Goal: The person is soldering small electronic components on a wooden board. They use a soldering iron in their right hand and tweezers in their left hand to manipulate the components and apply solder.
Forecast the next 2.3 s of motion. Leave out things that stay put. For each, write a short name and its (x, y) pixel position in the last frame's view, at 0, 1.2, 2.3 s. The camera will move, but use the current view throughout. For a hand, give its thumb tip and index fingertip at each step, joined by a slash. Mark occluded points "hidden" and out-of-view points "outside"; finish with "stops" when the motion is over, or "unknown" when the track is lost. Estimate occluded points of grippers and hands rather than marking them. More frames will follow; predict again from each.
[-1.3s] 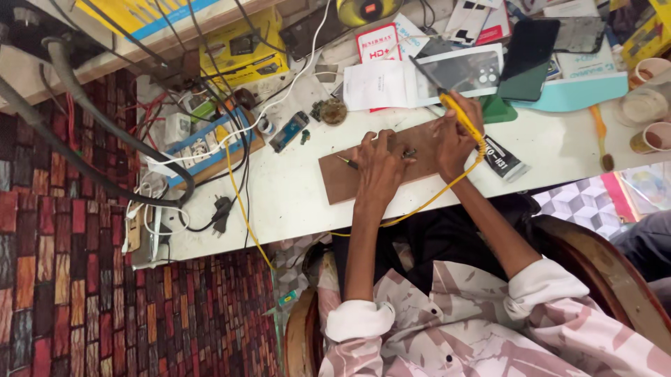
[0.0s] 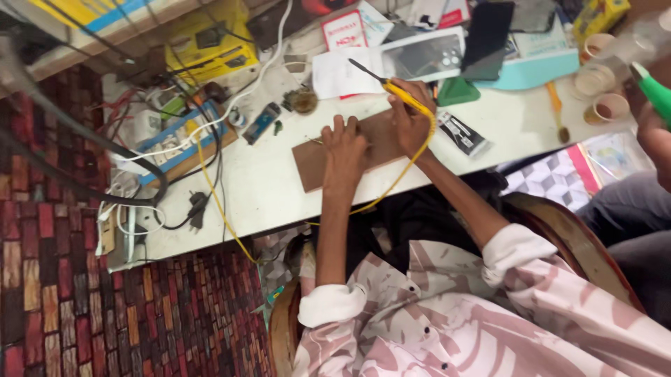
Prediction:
left hand: (363, 148)/(362, 145) (359, 147)/(347, 134) (322, 172)/(314, 155)

